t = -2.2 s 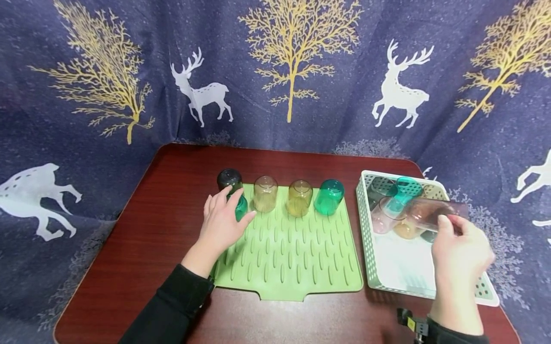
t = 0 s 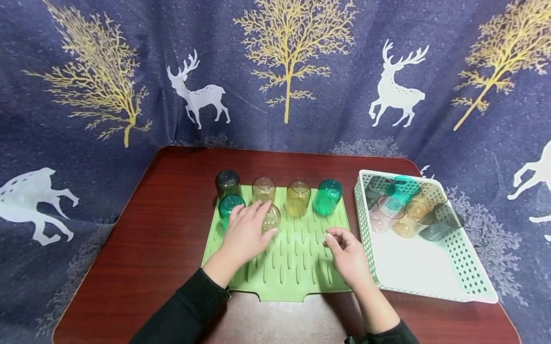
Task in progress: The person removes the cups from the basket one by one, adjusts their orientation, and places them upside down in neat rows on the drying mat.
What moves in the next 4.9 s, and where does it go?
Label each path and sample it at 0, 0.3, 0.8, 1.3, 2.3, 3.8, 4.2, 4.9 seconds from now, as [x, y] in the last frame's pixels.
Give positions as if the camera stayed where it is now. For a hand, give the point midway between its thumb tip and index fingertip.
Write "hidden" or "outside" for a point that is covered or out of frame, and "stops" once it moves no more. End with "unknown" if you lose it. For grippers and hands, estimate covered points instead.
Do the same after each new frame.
clear pinkish-brown cup: [385, 214] [385, 214] [385, 214] [383, 214] [384, 215] [303, 228] stops
left hand: [271, 216] [270, 215] [270, 214] [268, 211] [267, 212] [296, 233] [299, 225] [306, 223]
right hand: [324, 235] [326, 236] [386, 204] [388, 207] [396, 210] [320, 226] [334, 224] [334, 228]

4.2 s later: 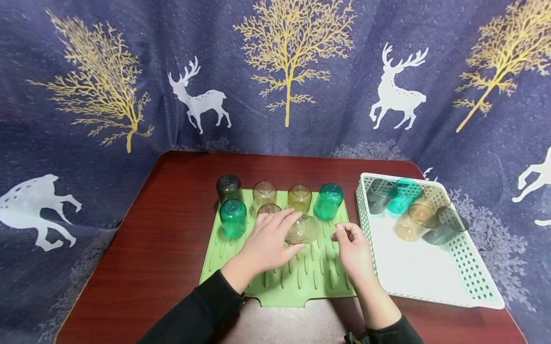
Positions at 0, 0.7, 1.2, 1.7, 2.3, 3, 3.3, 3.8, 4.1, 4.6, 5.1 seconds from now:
clear amber cup: [413, 223] [413, 223] [413, 223] [413, 223] [413, 221] [407, 223] [401, 211] [343, 222] [333, 227] [330, 231] [341, 221]
left hand: [300, 229] [307, 226] [308, 225] [308, 226] [304, 223] [301, 221] [303, 221] [317, 227] [321, 232] [327, 232] [341, 221]
right hand: [334, 227] [335, 232] [342, 229] [409, 212] [416, 229] [416, 219] [420, 213] [365, 223] [351, 229] [357, 229] [381, 228]

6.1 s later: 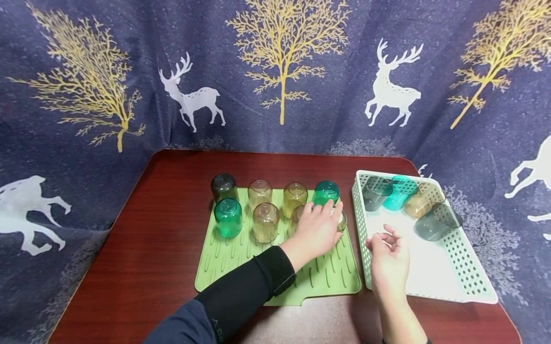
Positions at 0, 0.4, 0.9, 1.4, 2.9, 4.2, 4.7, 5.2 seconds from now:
smoky gray cup: [437, 222] [437, 222] [437, 222] [434, 221] [430, 214] [283, 234] [264, 241] [241, 252]
left hand: [339, 218] [338, 219] [337, 220] [325, 214] [249, 212] [273, 235] [263, 237] [248, 250]
right hand: [377, 231] [381, 230] [413, 217] [435, 220] [440, 216] [305, 236] [319, 226] [342, 215]

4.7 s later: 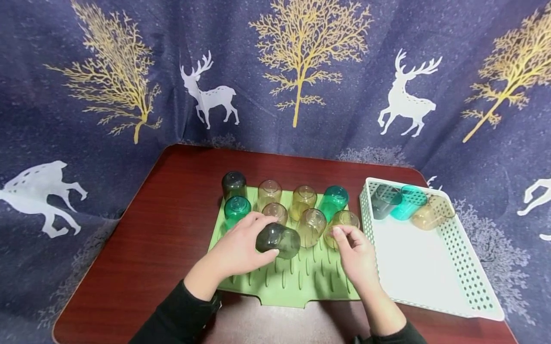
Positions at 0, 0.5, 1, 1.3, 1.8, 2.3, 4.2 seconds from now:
smoky gray cup: [278, 241] [253, 250] [247, 249] stops
left hand: [275, 236] [259, 249] [251, 246] [254, 245] [257, 220] [254, 215] [250, 218]
right hand: [331, 230] [354, 220] [357, 220] [363, 218] [399, 206] [403, 212] unknown

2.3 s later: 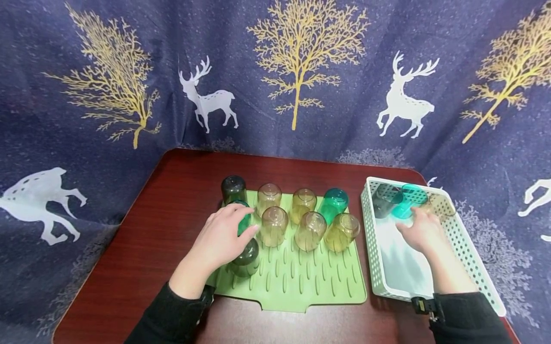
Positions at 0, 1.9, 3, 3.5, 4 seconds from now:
clear teal cup: [410, 202] hidden [300, 230] [292, 235] [278, 252]
left hand: [253, 219] [249, 222] [276, 231] [284, 237] [282, 246]

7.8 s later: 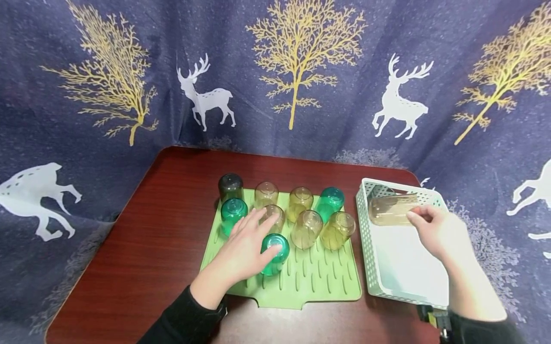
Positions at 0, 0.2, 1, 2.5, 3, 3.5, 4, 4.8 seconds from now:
clear amber cup: [393, 210] [374, 216] [312, 243] [313, 259] stops
left hand: [276, 230] [276, 230] [296, 244] [317, 262] [317, 256] [317, 255] [309, 245] [303, 239]
right hand: [408, 213] [391, 222] [327, 250] [340, 241] [345, 238] [386, 205] [387, 205] [383, 208]

